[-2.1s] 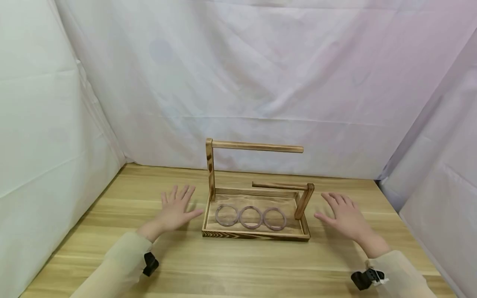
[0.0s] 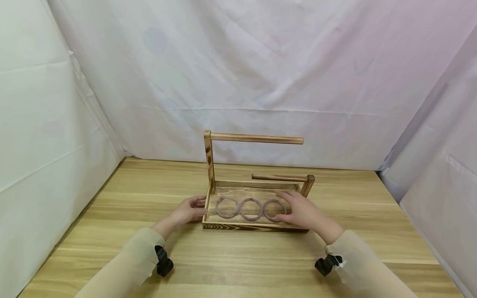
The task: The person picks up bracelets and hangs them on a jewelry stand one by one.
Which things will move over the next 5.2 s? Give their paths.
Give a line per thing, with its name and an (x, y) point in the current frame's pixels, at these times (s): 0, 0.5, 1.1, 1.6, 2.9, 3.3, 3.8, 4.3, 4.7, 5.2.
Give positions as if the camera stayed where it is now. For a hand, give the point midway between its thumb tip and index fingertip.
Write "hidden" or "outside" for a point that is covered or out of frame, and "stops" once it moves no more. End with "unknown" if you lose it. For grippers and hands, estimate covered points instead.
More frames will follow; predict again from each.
translucent pale purple bracelet: (274, 210) (274, 210) (273, 209) (273, 209) (273, 208) (274, 205) (276, 202) (278, 195) (282, 188) (289, 178)
right hand: (277, 208) (271, 209) (267, 212) (267, 212) (267, 208) (268, 207) (268, 204) (274, 193) (279, 185) (288, 175)

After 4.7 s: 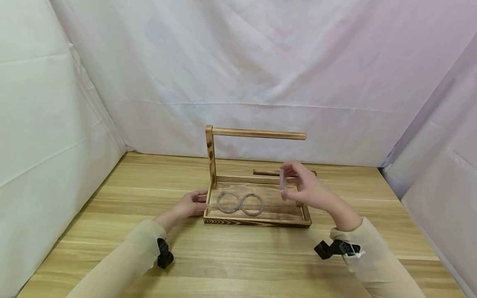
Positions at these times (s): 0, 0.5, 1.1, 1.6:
translucent pale purple bracelet: (283, 184) (291, 174) (305, 162) (308, 153)
right hand: (281, 181) (290, 171) (306, 156) (311, 149)

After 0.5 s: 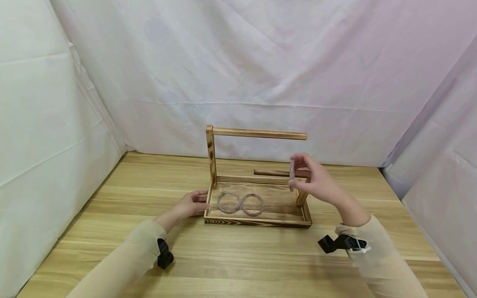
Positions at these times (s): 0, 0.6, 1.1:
translucent pale purple bracelet: (292, 175) (306, 162) (309, 153)
right hand: (291, 171) (307, 157) (312, 149)

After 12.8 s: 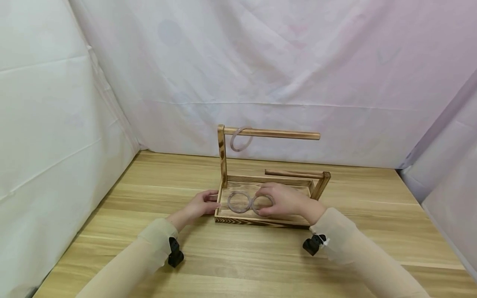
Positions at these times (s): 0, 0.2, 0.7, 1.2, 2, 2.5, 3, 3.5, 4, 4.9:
translucent pale purple bracelet: (262, 205) (262, 205) (261, 204) (259, 204) (259, 203) (258, 203) (257, 203) (254, 202) stops
right hand: (258, 206) (257, 205) (254, 206) (253, 209) (254, 208) (253, 206) (251, 204) (249, 204) stops

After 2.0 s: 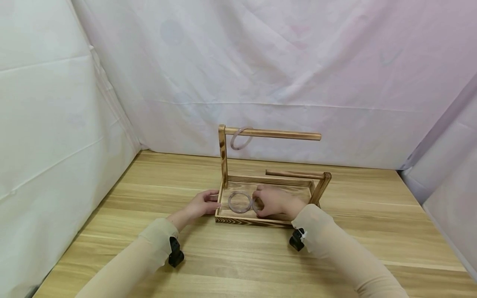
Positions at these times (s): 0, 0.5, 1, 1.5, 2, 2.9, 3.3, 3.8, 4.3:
translucent pale purple bracelet: (259, 204) (259, 203) (257, 203) (255, 202) (253, 202) (251, 202) (249, 201) (249, 198) (252, 193)
right hand: (255, 209) (254, 206) (251, 204) (249, 204) (249, 204) (246, 205) (246, 203) (247, 199) (249, 193)

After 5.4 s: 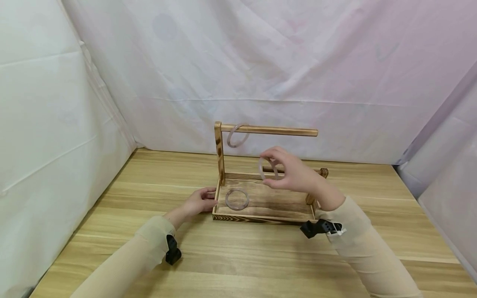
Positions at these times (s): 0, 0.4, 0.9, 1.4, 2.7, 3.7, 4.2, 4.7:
translucent pale purple bracelet: (268, 171) (275, 165) (287, 159) (299, 158) (323, 148) (322, 139) (318, 135) (314, 133)
right hand: (261, 170) (269, 164) (284, 158) (298, 156) (323, 142) (326, 133) (319, 128) (314, 125)

